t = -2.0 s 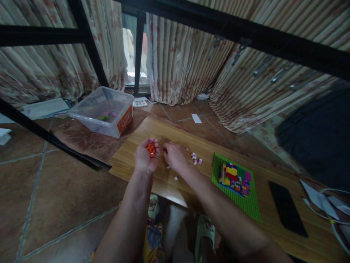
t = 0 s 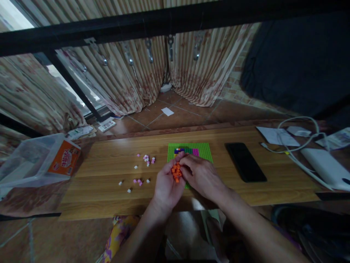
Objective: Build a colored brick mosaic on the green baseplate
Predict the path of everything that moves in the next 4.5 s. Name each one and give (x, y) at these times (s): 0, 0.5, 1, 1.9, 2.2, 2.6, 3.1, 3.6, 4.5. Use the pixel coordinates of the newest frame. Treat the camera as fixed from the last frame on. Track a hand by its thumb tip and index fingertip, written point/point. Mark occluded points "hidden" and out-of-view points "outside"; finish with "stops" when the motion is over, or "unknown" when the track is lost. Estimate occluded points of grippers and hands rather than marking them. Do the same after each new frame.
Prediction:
handful of small orange bricks: (176, 172) (172, 172) (164, 172) (172, 172) (172, 172) (165, 168) (172, 167) (173, 169) (168, 171)
small orange brick: hidden (184, 157) (198, 155) (189, 158) (188, 158) (190, 159) hidden hidden hidden
small orange brick: hidden hidden hidden hidden hidden hidden hidden (178, 169) (192, 158)
left hand: (176, 160)/(182, 153) (172, 162)/(175, 160) (166, 161)/(166, 160) (175, 163)/(176, 164) (175, 163)/(176, 164) (164, 159)/(168, 157) (167, 156)/(175, 153) (171, 158)/(179, 155) (169, 160)/(171, 160)
right hand: (182, 167)/(179, 169) (186, 158)/(182, 157) (199, 154)/(198, 156) (190, 156)/(193, 154) (190, 156)/(192, 154) (203, 145)/(202, 147) (180, 170)/(174, 168) (180, 171)/(175, 173) (194, 157)/(194, 156)

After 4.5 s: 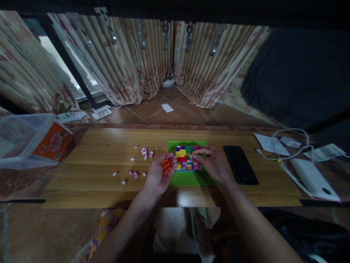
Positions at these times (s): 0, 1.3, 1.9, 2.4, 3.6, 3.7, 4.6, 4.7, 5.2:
small orange brick: hidden (180, 157) (182, 154) (200, 151) (193, 155) (192, 156) hidden hidden hidden
small orange brick: hidden hidden hidden hidden hidden hidden (176, 166) (177, 163) (205, 148)
left hand: (168, 156)/(172, 155) (169, 153)/(177, 151) (171, 155)/(179, 154) (167, 155)/(172, 155) (166, 152)/(175, 152) (165, 151)/(175, 152) (168, 154)/(177, 152) (167, 153)/(176, 152) (162, 151)/(170, 151)
right hand: (193, 154)/(193, 154) (186, 158)/(180, 157) (185, 157)/(181, 157) (200, 152)/(198, 153) (194, 152)/(196, 151) (196, 152)/(195, 151) (178, 167)/(175, 168) (180, 165)/(176, 166) (206, 150)/(202, 147)

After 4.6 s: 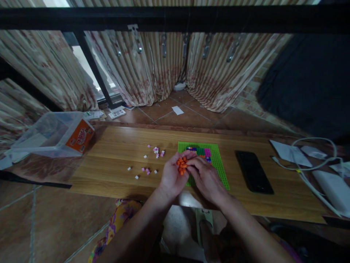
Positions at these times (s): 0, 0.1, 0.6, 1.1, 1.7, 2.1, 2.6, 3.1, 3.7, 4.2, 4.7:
handful of small orange bricks: (182, 165) (182, 165) (176, 162) (175, 161) (175, 161) (175, 161) (174, 161) (178, 163) (185, 167) (182, 165) (174, 163)
small orange brick: (186, 166) (188, 163) (217, 150) (210, 156) (206, 156) (208, 156) (205, 156) (205, 156) hidden hidden hidden
small orange brick: hidden hidden hidden hidden hidden hidden hidden hidden (190, 163) (202, 155) (209, 157)
left hand: (179, 153)/(189, 152) (179, 153)/(188, 152) (174, 150)/(182, 151) (173, 150)/(180, 150) (173, 150)/(180, 150) (173, 149)/(180, 150) (173, 150)/(180, 150) (174, 149)/(185, 150) (181, 153)/(194, 152) (178, 151)/(189, 151) (172, 151)/(180, 151)
right hand: (189, 167)/(185, 168) (191, 165)/(187, 166) (218, 152)/(214, 150) (212, 156)/(209, 156) (209, 157)/(205, 156) (210, 156)/(205, 155) (207, 152)/(208, 152) (209, 152)/(210, 151) (192, 165)/(188, 164) (206, 156)/(202, 158) (212, 158)/(208, 158)

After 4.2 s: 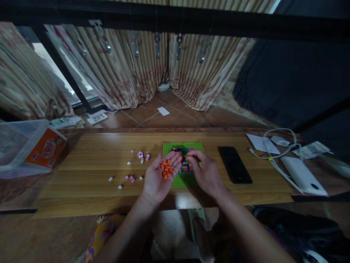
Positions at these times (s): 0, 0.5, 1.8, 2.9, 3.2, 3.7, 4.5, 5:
handful of small orange bricks: (166, 169) (158, 167) (165, 169) (162, 169) (162, 169) (162, 168) (169, 171) (170, 173)
small orange brick: (186, 156) (194, 156) (192, 156) (203, 153) (196, 155) (194, 155) (194, 156) hidden
left hand: (162, 154)/(173, 153) (156, 155)/(164, 154) (162, 154)/(173, 155) (163, 155)/(172, 154) (163, 154)/(171, 155) (162, 155)/(170, 155) (166, 154)/(178, 156) (166, 155)/(176, 159)
right hand: (189, 157)/(186, 159) (196, 157)/(192, 157) (192, 154)/(193, 156) (203, 153)/(202, 154) (198, 156)/(197, 157) (195, 156)/(195, 155) (194, 154)/(196, 155) (174, 167)/(167, 164)

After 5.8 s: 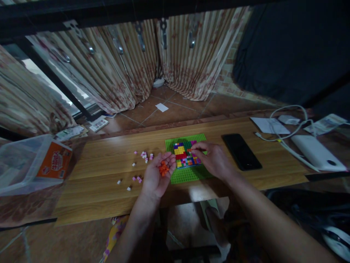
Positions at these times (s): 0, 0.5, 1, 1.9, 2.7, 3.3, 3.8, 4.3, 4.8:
handful of small orange bricks: (164, 169) (164, 168) (164, 169) (174, 168) (167, 170) stops
small orange brick: hidden hidden hidden (176, 161) (196, 145) (192, 149) (187, 153) stops
left hand: (163, 155)/(169, 154) (163, 154)/(169, 154) (163, 155)/(169, 155) (163, 150)/(178, 152) (168, 156)/(174, 156) stops
right hand: (193, 150)/(190, 152) (188, 152)/(188, 153) (186, 152)/(189, 150) (180, 164)/(171, 161) (197, 146)/(191, 143) (195, 149)/(190, 149) (189, 153)/(185, 154) (192, 151)/(190, 149) (189, 149)/(192, 144)

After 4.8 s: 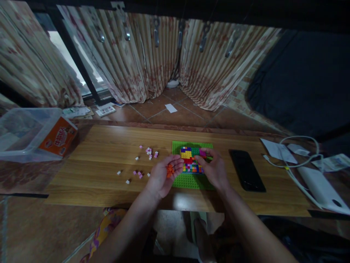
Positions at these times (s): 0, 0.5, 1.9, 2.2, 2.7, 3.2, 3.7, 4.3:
small orange brick: hidden hidden (198, 158) (195, 159) (205, 156) (197, 158) (200, 157) hidden
left hand: (175, 158)/(180, 157) (166, 148)/(183, 152) (167, 152)/(173, 154) (167, 152)/(174, 153) (166, 151)/(172, 153) (166, 152)/(173, 154) (167, 149)/(181, 153) (167, 148)/(186, 151)
right hand: (197, 155)/(200, 151) (203, 154)/(201, 151) (201, 159)/(196, 159) (198, 159)/(195, 160) (205, 155)/(205, 156) (198, 155)/(204, 153) (203, 151)/(206, 151) (184, 168)/(180, 165)

